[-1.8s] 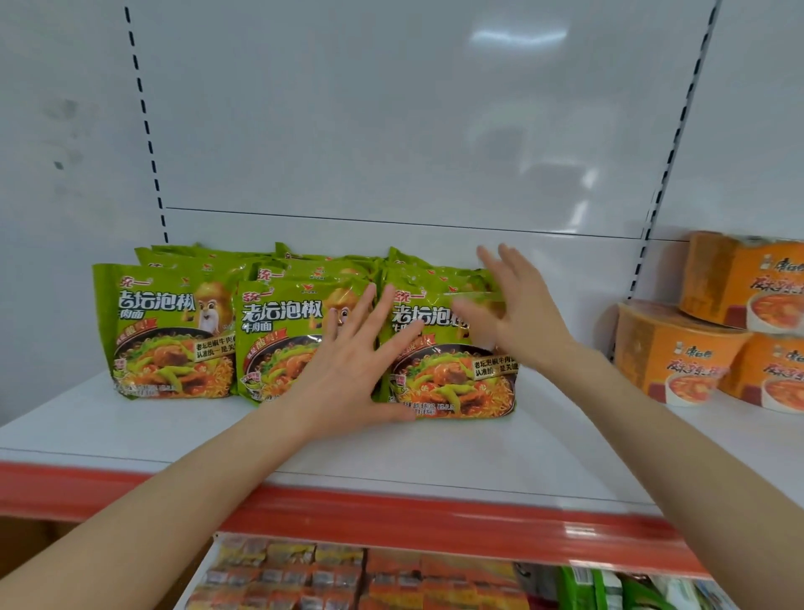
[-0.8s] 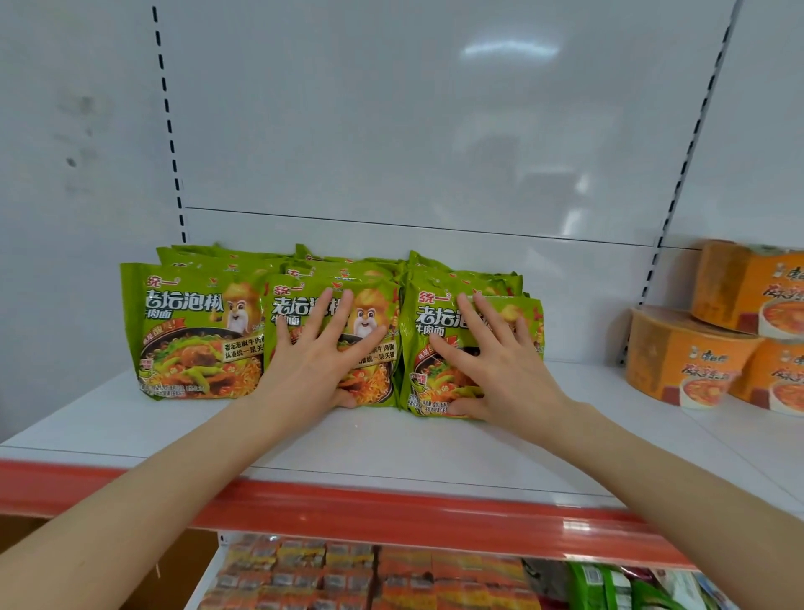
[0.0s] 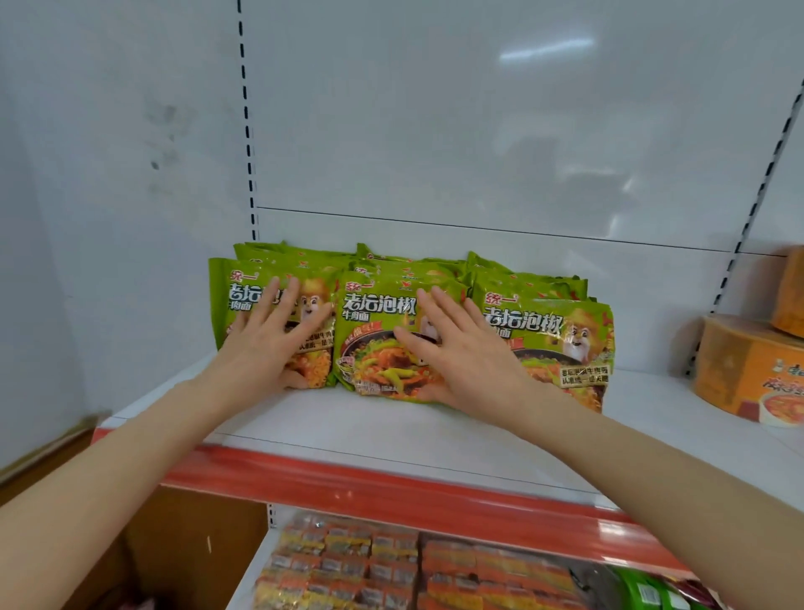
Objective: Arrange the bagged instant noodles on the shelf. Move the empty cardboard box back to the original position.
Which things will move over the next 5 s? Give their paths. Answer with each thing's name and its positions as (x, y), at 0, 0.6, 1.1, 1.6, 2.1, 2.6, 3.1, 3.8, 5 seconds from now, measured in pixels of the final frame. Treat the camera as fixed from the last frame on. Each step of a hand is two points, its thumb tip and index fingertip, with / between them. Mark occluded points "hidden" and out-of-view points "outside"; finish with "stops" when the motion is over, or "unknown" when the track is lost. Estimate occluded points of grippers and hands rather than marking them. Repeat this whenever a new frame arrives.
green instant noodle bag: (544, 356) (544, 356) (544, 356) (539, 359) (533, 355) (535, 361) (504, 382) hidden hidden
green instant noodle bag: (401, 337) (398, 333) (394, 336) (396, 336) (394, 333) (392, 340) (344, 384) (344, 384) hidden
left hand: (308, 381)/(333, 295) (306, 378)/(307, 272) (310, 390)/(310, 275) (357, 413)/(386, 342) (428, 386)/(482, 369) (437, 409)/(437, 396) (193, 515)/(202, 506) outside outside
right hand: (424, 405)/(407, 331) (410, 403)/(387, 340) (413, 395)/(392, 333) (503, 428)/(507, 331) (525, 437)/(516, 341) (507, 378)/(518, 345) (270, 369)/(276, 347) outside outside

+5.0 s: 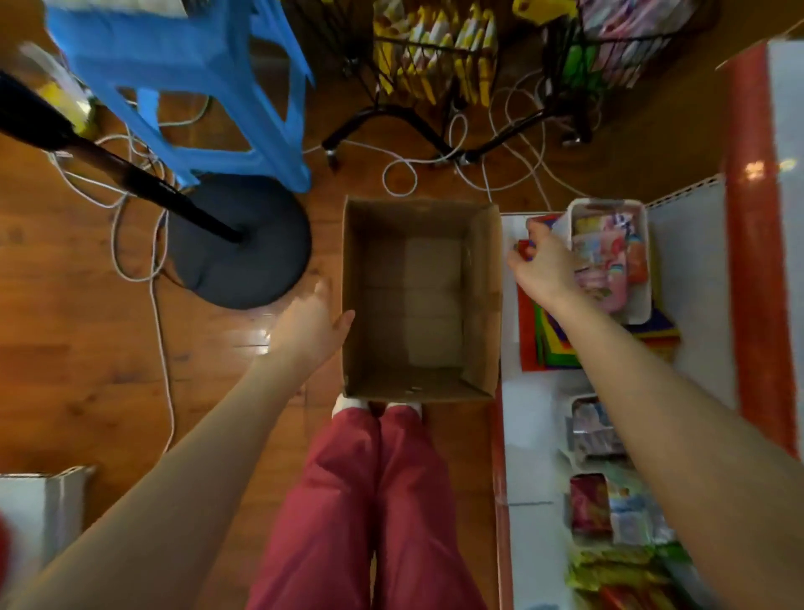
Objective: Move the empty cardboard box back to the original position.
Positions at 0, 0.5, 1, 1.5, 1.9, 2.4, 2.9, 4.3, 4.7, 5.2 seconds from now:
empty cardboard box: (421, 299) (416, 298) (417, 296) (409, 276) (389, 224) hidden hidden hidden hidden hidden
left hand: (350, 306)/(325, 278) (357, 334)/(333, 307) (347, 334)/(338, 311) (310, 315)/(299, 284) (173, 269)/(147, 195) unknown
right hand: (505, 246)/(525, 217) (483, 285)/(509, 263) (491, 287)/(508, 261) (513, 261)/(532, 233) (621, 158)/(666, 93) unknown

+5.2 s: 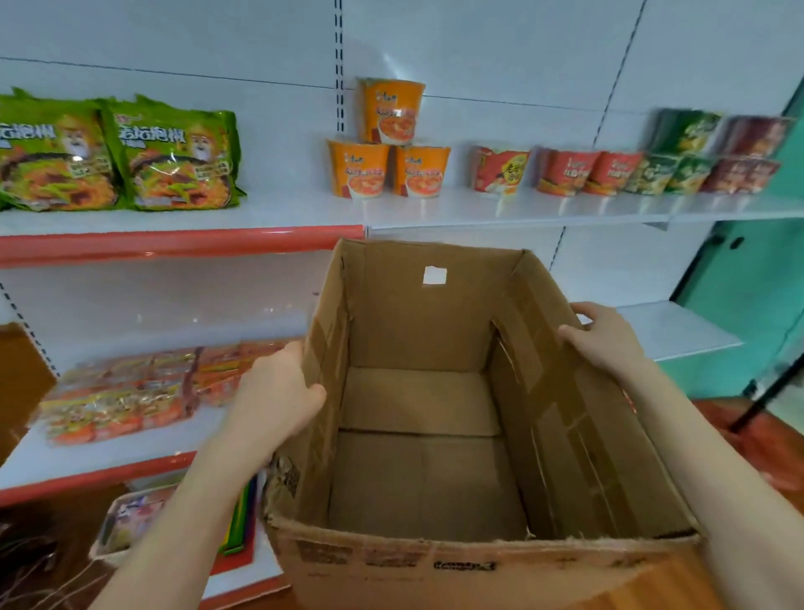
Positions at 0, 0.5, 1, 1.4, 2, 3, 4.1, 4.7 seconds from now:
empty cardboard box: (442, 421) (631, 434) outside outside outside hidden hidden hidden
left hand: (316, 374)/(312, 352) (523, 354)/(515, 343) (750, 363)/(746, 355) outside outside unknown
right hand: (561, 326)/(560, 306) (803, 389)/(801, 368) outside outside unknown

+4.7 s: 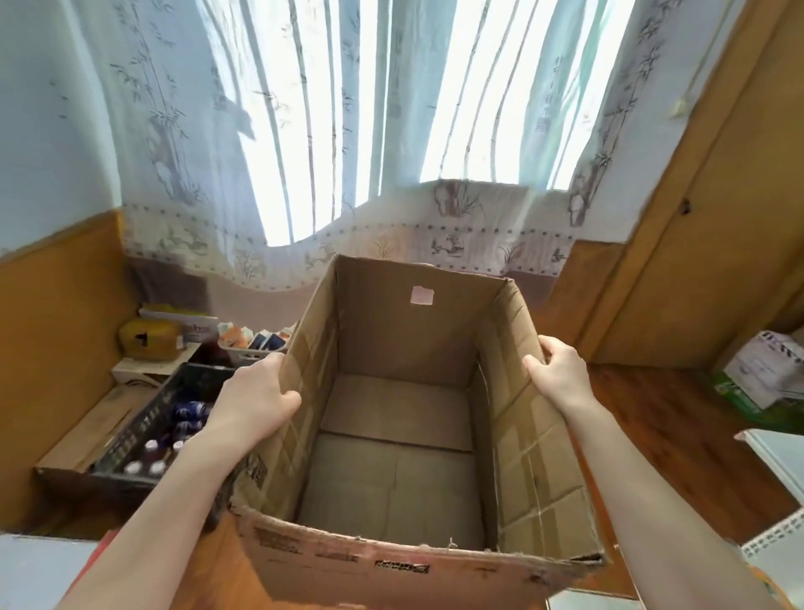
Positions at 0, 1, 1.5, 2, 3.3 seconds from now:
empty cardboard box: (410, 428) (377, 265) (334, 265) (334, 268) (335, 275)
left hand: (291, 389)/(287, 365) (327, 261)/(319, 255) (297, 269)/(286, 267) (322, 280)/(312, 282) (338, 289)/(327, 293)
right hand: (525, 353)/(535, 335) (420, 238)/(421, 238) (362, 240)/(361, 243) (343, 240)/(340, 242) (335, 246)/(329, 246)

